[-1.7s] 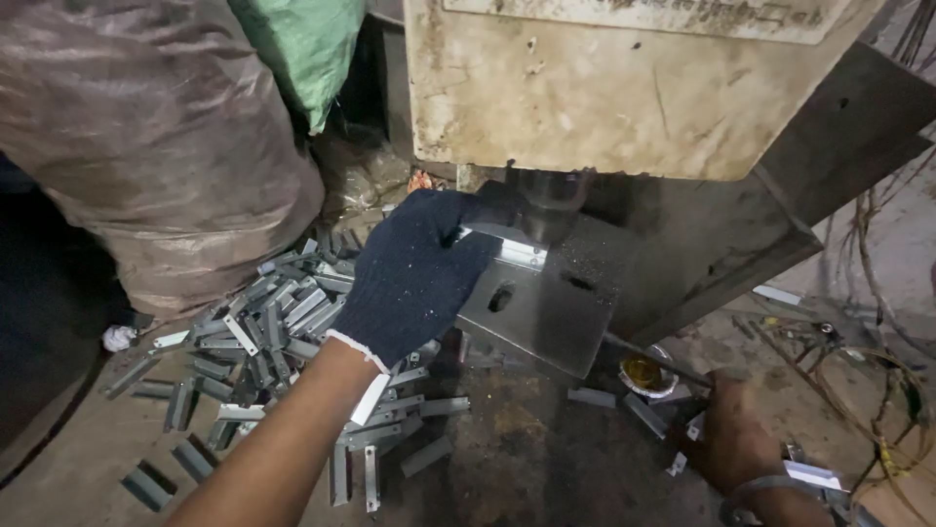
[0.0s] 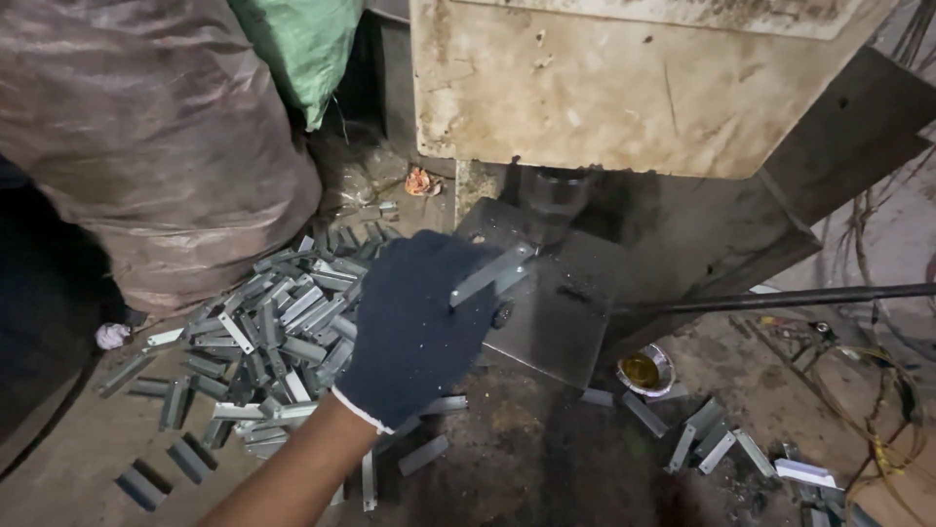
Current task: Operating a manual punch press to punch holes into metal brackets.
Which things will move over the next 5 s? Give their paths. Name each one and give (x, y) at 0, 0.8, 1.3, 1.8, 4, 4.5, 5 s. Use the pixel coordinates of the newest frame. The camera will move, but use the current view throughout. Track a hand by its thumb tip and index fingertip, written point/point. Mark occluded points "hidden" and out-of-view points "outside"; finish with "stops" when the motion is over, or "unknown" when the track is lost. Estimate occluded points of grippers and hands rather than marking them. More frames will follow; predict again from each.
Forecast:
long dark metal press lever: (782, 299) (782, 299) (782, 299) (782, 299) (782, 299) (730, 314) (697, 357)
grey metal angle bracket: (493, 275) (490, 279) (487, 273) (479, 271) (506, 274) (502, 250) (507, 245)
thin green oil brush: hidden hidden (665, 391) (670, 443) hidden hidden hidden
left hand: (491, 290)/(493, 250) (485, 290)/(482, 257) (481, 285)/(483, 251) (473, 283)/(472, 249) (485, 304)/(484, 267) (486, 274)/(475, 251) (484, 246)/(480, 211)
right hand: (680, 520)/(685, 502) (666, 439)/(665, 419) (676, 431)/(674, 418) (735, 473)/(733, 451) (859, 345)/(877, 301) (809, 340)/(857, 301) (738, 399)/(752, 382)

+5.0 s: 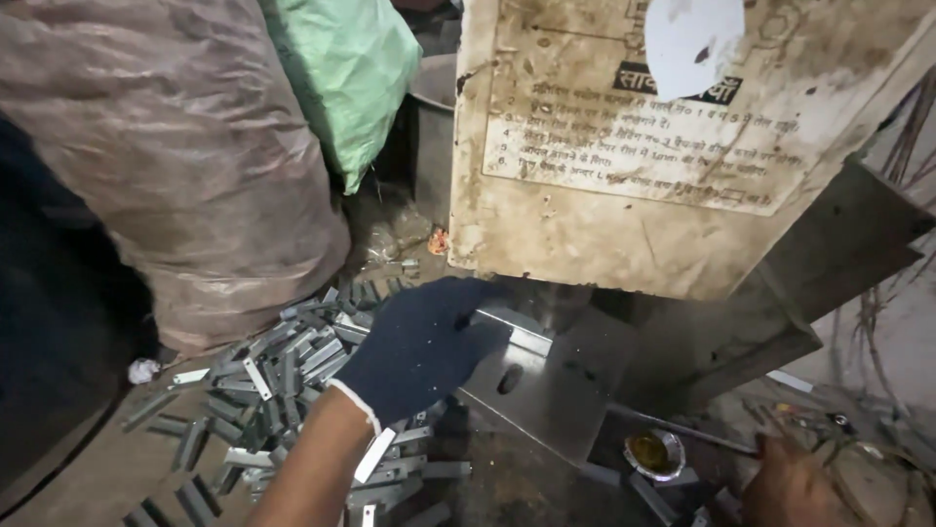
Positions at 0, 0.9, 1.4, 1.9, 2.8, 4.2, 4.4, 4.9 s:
long dark metal press lever: (702, 438) (696, 444) (778, 390) (778, 390) (683, 415) (652, 451) (646, 447) (716, 441)
grey metal angle bracket: (515, 331) (513, 330) (513, 333) (491, 356) (522, 343) (510, 356) stops
left hand: (494, 332)/(492, 298) (498, 336)/(496, 299) (503, 345)/(492, 286) (476, 346)/(454, 301) (535, 358)/(520, 302) (526, 375)/(510, 315) (529, 375)/(521, 321) (530, 382)/(506, 329)
right hand: (746, 485)/(759, 468) (730, 474)/(736, 458) (825, 400)/(859, 355) unknown

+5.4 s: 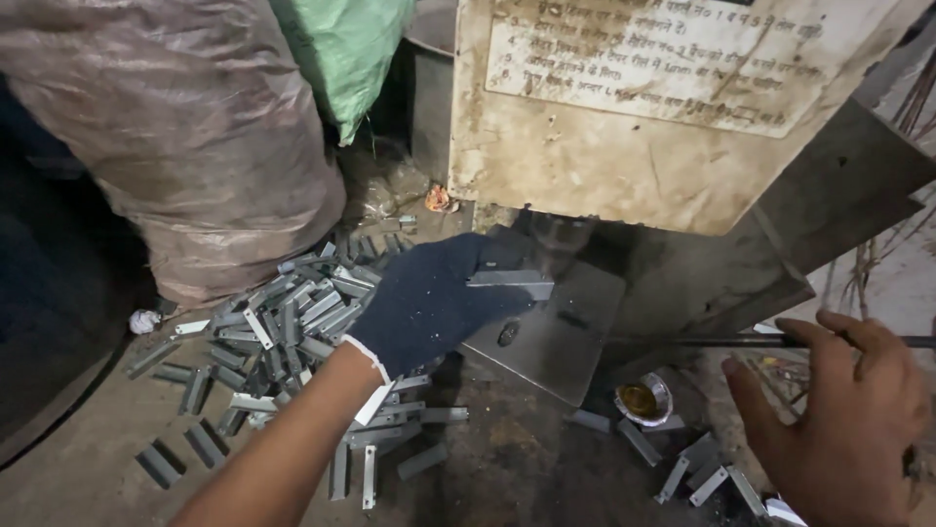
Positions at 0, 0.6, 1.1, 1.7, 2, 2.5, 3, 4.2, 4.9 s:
long dark metal press lever: (746, 341) (768, 337) (739, 347) (735, 349) (700, 371) (683, 370) (658, 384) (758, 335) (758, 335)
grey metal angle bracket: (510, 284) (509, 321) (506, 296) (511, 289) (514, 281) (514, 272) (516, 266) (505, 289) hidden
left hand: (523, 305)/(507, 252) (511, 303)/(487, 242) (503, 309)/(501, 287) (507, 291)/(492, 266) (510, 285)/(493, 249) (504, 271)/(493, 252) (505, 264)/(490, 242) (498, 294)/(487, 255) (459, 442)/(465, 436)
right hand: (742, 373)/(792, 335) (750, 373)/(797, 341) (739, 391)/(779, 336) (738, 391)/(796, 333) (711, 431)/(763, 359) (671, 437)/(734, 362) (648, 465)/(687, 412) unknown

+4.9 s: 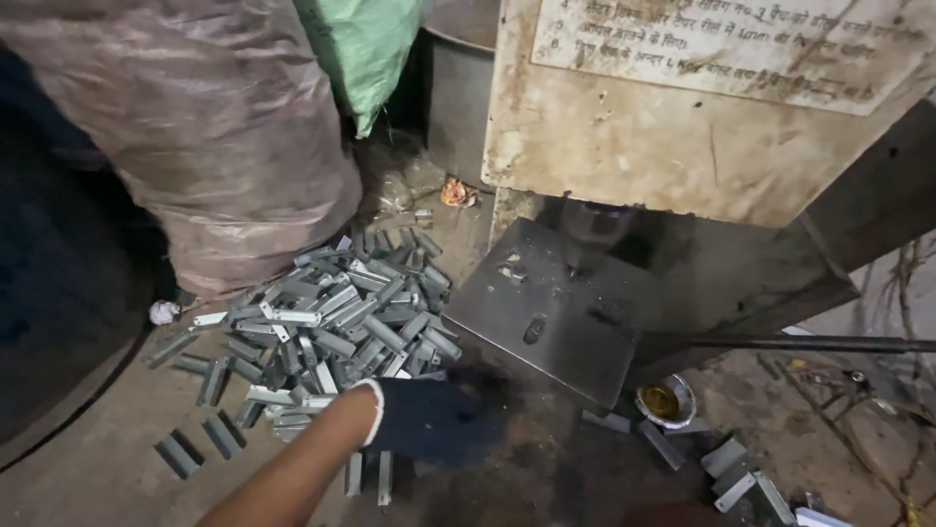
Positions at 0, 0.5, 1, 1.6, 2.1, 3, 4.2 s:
long dark metal press lever: (790, 343) (790, 343) (744, 346) (736, 361) (722, 364) (665, 381) (759, 354)
grey metal angle bracket: hidden (587, 366) (543, 288) (545, 287) (542, 273) (543, 269) (535, 281)
left hand: (473, 444)/(478, 438) (565, 385)/(552, 385) (540, 300)/(526, 282) (548, 306)/(539, 276) (523, 269)/(518, 240) (520, 263)/(509, 240) (519, 288)/(520, 262)

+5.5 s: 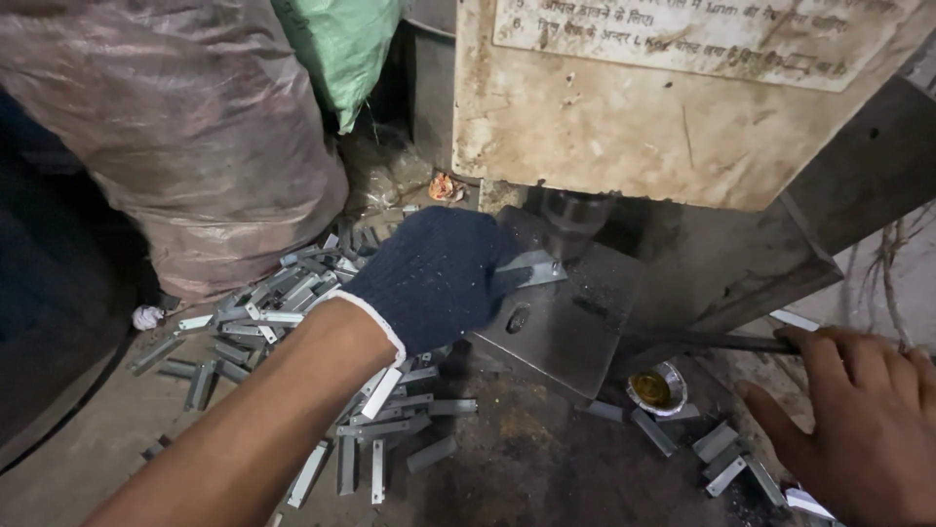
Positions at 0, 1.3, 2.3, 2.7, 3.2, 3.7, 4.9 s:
long dark metal press lever: (746, 343) (763, 324) (772, 325) (767, 325) (727, 359) (693, 368) (762, 326)
grey metal angle bracket: (528, 271) (532, 279) (541, 309) (530, 283) (529, 264) (530, 261) (520, 267)
left hand: (503, 287)/(488, 279) (515, 289)/(511, 272) (524, 319)/(517, 294) (525, 304)/(496, 272) (526, 280)/(504, 230) (530, 272)/(515, 233) (519, 289)/(502, 228)
right hand: (759, 394)/(793, 341) (798, 356)/(845, 317) (793, 363)/(836, 328) (786, 369)/(832, 318) (722, 416)/(784, 352) (691, 437)/(739, 376) (794, 362)/(836, 316)

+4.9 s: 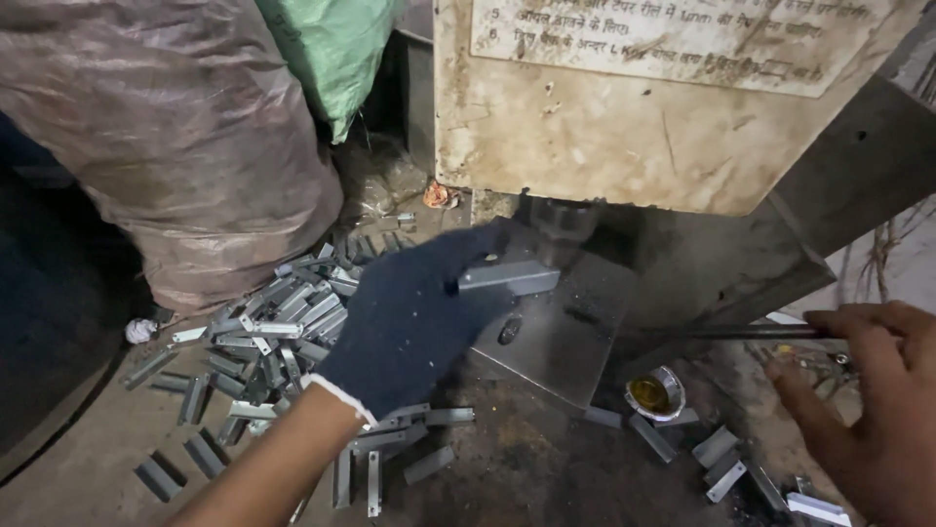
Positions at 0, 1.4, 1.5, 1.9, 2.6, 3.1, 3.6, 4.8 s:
long dark metal press lever: (753, 332) (747, 333) (747, 334) (715, 362) (682, 379) (674, 383) (738, 350) (734, 355)
grey metal angle bracket: (509, 278) (518, 287) (518, 287) (524, 276) (525, 267) (524, 268) (521, 275) (528, 278)
left hand: (508, 301)/(491, 239) (516, 315)/(506, 224) (516, 314)/(507, 227) (520, 293)/(528, 230) (518, 281)/(522, 217) (520, 282)/(528, 236) (527, 298)/(534, 244) (514, 310)/(493, 283)
right hand: (786, 368)/(827, 321) (773, 378)/(808, 322) (767, 385)/(798, 321) (733, 422)/(773, 365) (692, 444)/(712, 386) (687, 442)/(709, 402) (778, 385)/(809, 350) (773, 397)/(801, 355)

